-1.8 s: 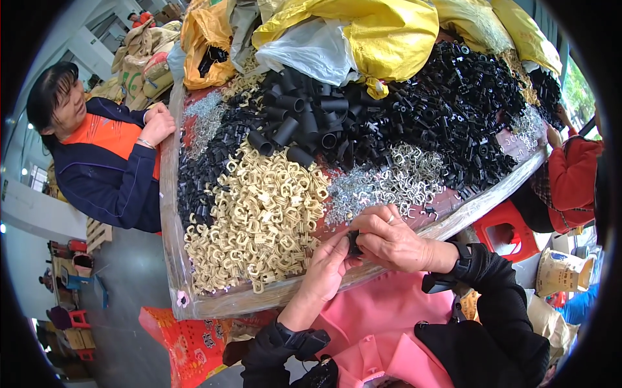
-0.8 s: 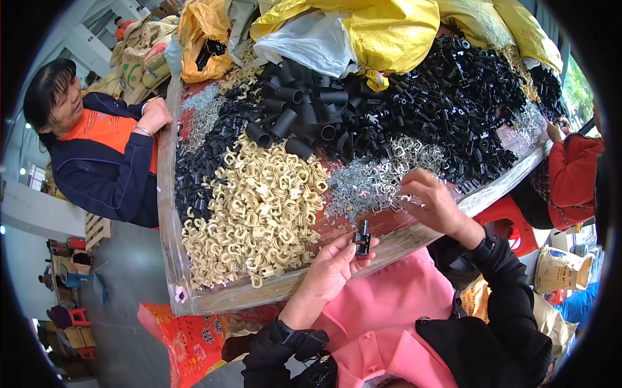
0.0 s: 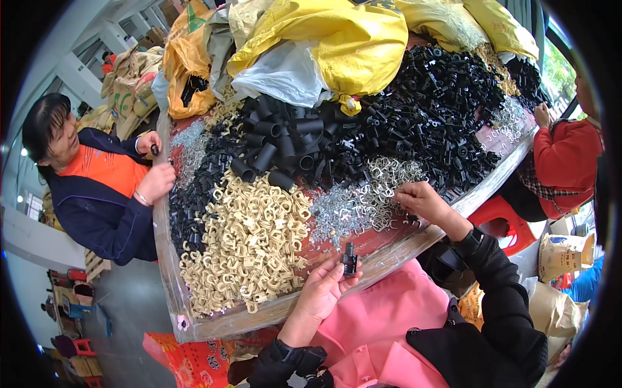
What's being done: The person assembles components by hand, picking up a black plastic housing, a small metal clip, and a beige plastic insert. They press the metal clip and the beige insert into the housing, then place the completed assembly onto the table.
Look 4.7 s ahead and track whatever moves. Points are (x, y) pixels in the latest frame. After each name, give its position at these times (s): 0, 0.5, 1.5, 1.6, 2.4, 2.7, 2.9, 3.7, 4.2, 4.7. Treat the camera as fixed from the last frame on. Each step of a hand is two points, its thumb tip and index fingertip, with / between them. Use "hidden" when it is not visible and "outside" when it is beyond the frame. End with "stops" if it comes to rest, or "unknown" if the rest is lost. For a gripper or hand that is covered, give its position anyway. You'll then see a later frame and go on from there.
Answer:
black plastic housing: (349, 261) (348, 254) (343, 252) (346, 251) (341, 253) (343, 255) (345, 257) (325, 269) (284, 280) (293, 278)
small metal clip: hidden (370, 205) (353, 243) (354, 244) (351, 250) (350, 251) (350, 255) (335, 262) (297, 284) (305, 282)
left hand: (339, 265)/(350, 255) (339, 260)/(348, 248) (335, 262)/(344, 246) (337, 262)/(345, 247) (330, 261)/(343, 249) (334, 262)/(345, 249) (335, 264)/(346, 252) (320, 278)/(328, 268) (281, 292)/(287, 281) (288, 288)/(296, 277)
right hand: (397, 195)/(400, 202) (386, 202)/(370, 212) (358, 245)/(359, 241) (360, 245)/(361, 241) (357, 246)/(358, 249) (356, 251)/(359, 253) (355, 258)/(360, 256) (347, 274)/(349, 266) (313, 270)/(308, 262) (313, 259)/(311, 253)

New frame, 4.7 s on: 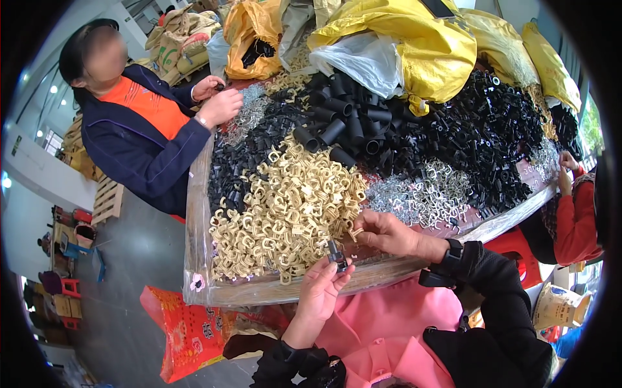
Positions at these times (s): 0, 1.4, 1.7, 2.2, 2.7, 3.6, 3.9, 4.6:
black plastic housing: (336, 256) (374, 250) (377, 251) (369, 256) (369, 264) (397, 240) (420, 251) (401, 233)
small metal clip: (348, 262) (390, 244) hidden hidden hidden hidden hidden hidden
beige plastic insert: (356, 233) (374, 253) (377, 255) (366, 262) (365, 270) (395, 248) (417, 259) (394, 239)
left hand: (330, 265)/(339, 256) (365, 258)/(375, 251) (368, 258)/(376, 251) (358, 259)/(371, 254) (360, 267)/(370, 263) (389, 250)/(396, 238) (414, 262)/(420, 245) (390, 244)/(397, 235)
right hand: (361, 240)/(360, 234) (379, 256)/(381, 252) (385, 254)/(385, 252) (453, 229)/(456, 224) (453, 228)/(454, 224) (451, 243)/(448, 237) (435, 270)/(434, 258) (407, 248)/(405, 232)

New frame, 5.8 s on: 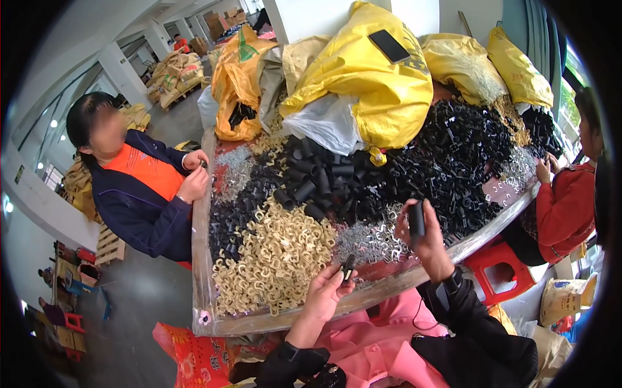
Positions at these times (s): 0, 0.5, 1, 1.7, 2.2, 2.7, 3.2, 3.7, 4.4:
black plastic housing: (348, 268) (370, 283) (368, 289) (375, 295) (382, 281) hidden hidden hidden hidden
beige plastic insert: (346, 275) (364, 284) (364, 289) hidden hidden hidden hidden hidden hidden
black plastic tube: (416, 219) (392, 279) (386, 287) (388, 300) (395, 288) (438, 285) hidden hidden hidden
black plastic housing: hidden hidden hidden hidden hidden hidden hidden (356, 207) (317, 286)
left hand: (338, 273)/(346, 265) (362, 284)/(367, 276) (365, 287)/(368, 279) (371, 289)/(372, 275) (385, 293)/(383, 273) (382, 276)/(380, 265) (372, 231)/(367, 217) (362, 212)/(354, 200) (323, 288)/(324, 281)
right hand: (404, 220)/(400, 209) (387, 289)/(381, 270) (382, 298)/(374, 277) (386, 320)/(366, 280) (393, 306)/(382, 267) (441, 287)/(434, 276) (431, 274)/(428, 259) (410, 270)/(407, 261) (360, 275)/(364, 270)

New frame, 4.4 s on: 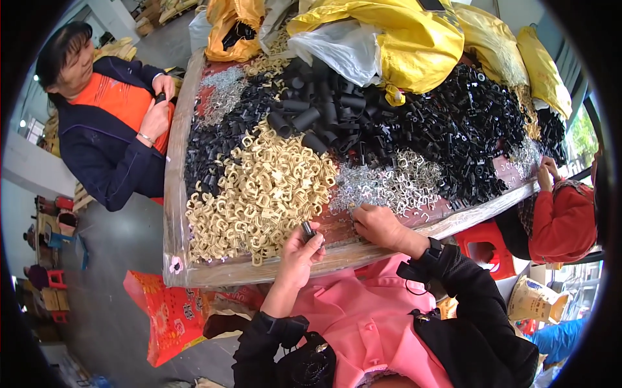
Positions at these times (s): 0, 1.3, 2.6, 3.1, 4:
black plastic housing: (309, 232) (371, 235) (372, 222) (378, 212) (373, 231)
small metal clip: hidden hidden (395, 213) (389, 212) (384, 232)
left hand: (317, 235)/(317, 226) (368, 242)/(376, 235) (364, 226)/(373, 220) (371, 220)/(380, 212) (359, 231)/(377, 229)
right hand: (357, 224)/(362, 219) (376, 249)/(378, 242) (403, 206)/(396, 216) (395, 221)/(393, 215) (390, 237)/(388, 234)

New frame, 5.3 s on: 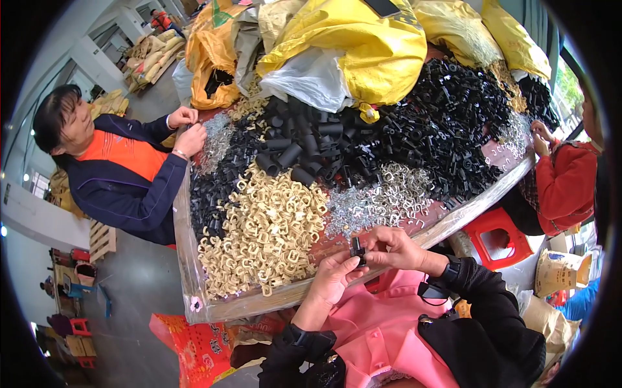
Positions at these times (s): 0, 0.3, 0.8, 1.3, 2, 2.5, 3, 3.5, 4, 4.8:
black plastic housing: (358, 252) (320, 250) (313, 239) (324, 238) (344, 243) (356, 250) (361, 256) (346, 249) (344, 244) (358, 242)
small metal clip: (365, 250) (329, 254) hidden hidden hidden hidden hidden hidden hidden hidden
left hand: (353, 258)/(359, 253) (317, 257)/(321, 253) (311, 249)/(312, 241) (323, 248)/(324, 237) (344, 250)/(347, 240) (348, 256)/(353, 248) (351, 252)/(359, 250) (343, 251)/(352, 247) (339, 247)/(348, 243) (354, 246)/(359, 240)
right hand: (371, 258)/(372, 251) (332, 237)/(332, 231) (325, 236)/(321, 235) (338, 237)/(336, 236) (361, 225)/(362, 235) (360, 253)/(360, 252) (363, 250)/(366, 250) (398, 213)/(405, 202) (432, 183)/(435, 176) (404, 209)/(399, 208)

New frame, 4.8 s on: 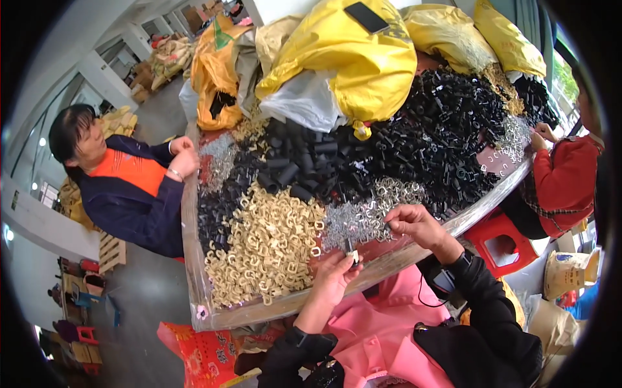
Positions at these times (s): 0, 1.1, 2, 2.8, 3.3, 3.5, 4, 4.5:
black plastic housing: (352, 254) (337, 254) (325, 253) (348, 263) (349, 267) (347, 270) (347, 273) (337, 274)
beige plastic insert: (354, 257) (339, 257) (328, 254) hidden hidden hidden hidden hidden
black plastic tube: hidden hidden (348, 164) (363, 265) (365, 265) (364, 265) (363, 269) (357, 269)
left hand: (347, 258)/(353, 252) (332, 255)/(344, 251) (320, 251)/(326, 248) (343, 263)/(346, 258) (344, 267)/(347, 259) (341, 269)/(346, 262) (344, 271)/(346, 268) (345, 277)/(343, 262)
right hand: (393, 221)/(389, 221) (349, 230)/(346, 221) (353, 173)/(350, 160) (357, 273)/(353, 260) (361, 274)/(353, 261) (360, 273)/(349, 259) (360, 280)/(349, 264) (354, 280)/(345, 256)

